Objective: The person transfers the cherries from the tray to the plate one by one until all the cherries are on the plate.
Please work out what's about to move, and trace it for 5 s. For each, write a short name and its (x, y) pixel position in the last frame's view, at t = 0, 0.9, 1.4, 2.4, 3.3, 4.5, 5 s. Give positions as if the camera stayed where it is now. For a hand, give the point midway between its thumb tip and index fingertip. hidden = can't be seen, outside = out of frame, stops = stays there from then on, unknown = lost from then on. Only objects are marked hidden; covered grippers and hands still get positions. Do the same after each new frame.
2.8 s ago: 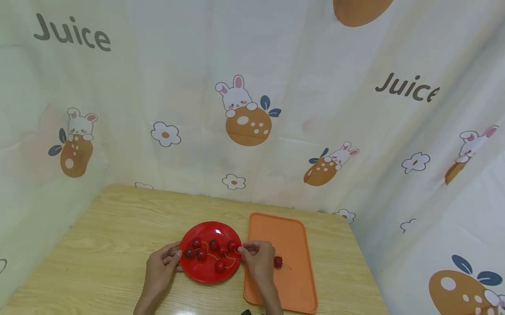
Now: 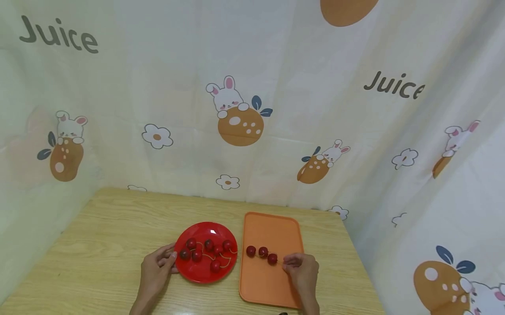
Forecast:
dark red cherry: (272, 259) (274, 257) (276, 256) (272, 251) (266, 246) (256, 246) (252, 244)
right hand: (291, 259) (293, 258) (294, 257) (290, 255) (283, 252) (276, 250) (272, 248)

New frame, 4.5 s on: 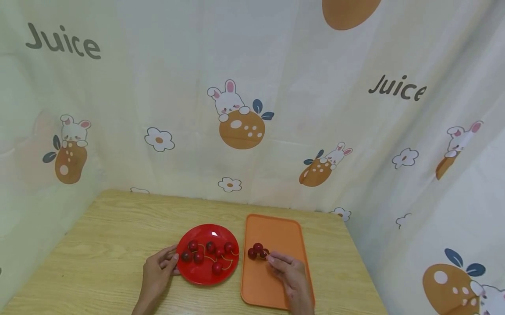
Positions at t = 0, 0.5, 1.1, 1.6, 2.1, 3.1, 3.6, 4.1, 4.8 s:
dark red cherry: (258, 248) (253, 246) (247, 245) (244, 244) (241, 243) (232, 242) (227, 241) (223, 242) (220, 242)
right hand: (278, 252) (274, 250) (266, 250) (264, 248) (261, 247) (252, 244) (247, 243) (243, 242) (238, 241)

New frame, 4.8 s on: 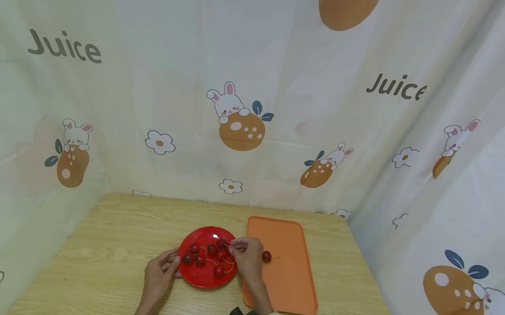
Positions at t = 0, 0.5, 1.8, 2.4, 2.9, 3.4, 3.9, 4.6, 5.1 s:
right hand: (239, 243) (237, 245) (247, 242) (269, 241) (281, 246) (285, 252) stops

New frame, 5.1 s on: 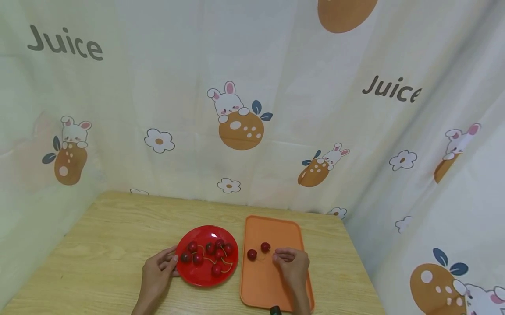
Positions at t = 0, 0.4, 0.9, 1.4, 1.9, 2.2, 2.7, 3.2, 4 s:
dark red cherry: (265, 248) (264, 245) (263, 243) (262, 241) (260, 241) (259, 241) (256, 238) (252, 236) (238, 232)
right hand: (282, 250) (282, 248) (281, 246) (281, 246) (279, 245) (278, 245) (275, 243) (272, 240) (259, 236)

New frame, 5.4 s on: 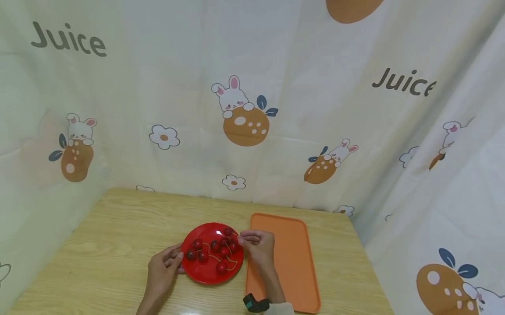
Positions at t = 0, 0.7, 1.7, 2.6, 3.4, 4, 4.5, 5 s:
dark red cherry: (227, 231) (219, 232) (216, 238) stops
right hand: (248, 233) (239, 233) (231, 239) (261, 242) (280, 247) stops

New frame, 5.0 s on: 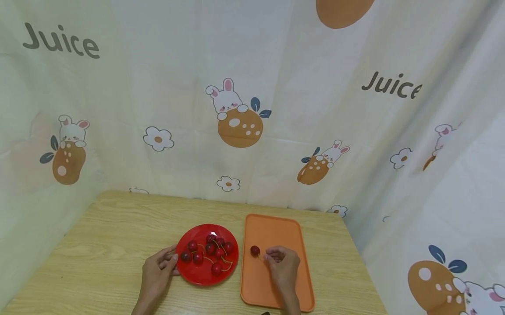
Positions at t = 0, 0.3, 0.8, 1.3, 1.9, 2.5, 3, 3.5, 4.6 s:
dark red cherry: (255, 250) (255, 248) (253, 245) (249, 240) (237, 234) (221, 234) (206, 235) (203, 236) (200, 240)
right hand: (273, 249) (273, 247) (270, 243) (266, 238) (254, 232) (241, 230) (224, 230) (218, 231) (213, 238)

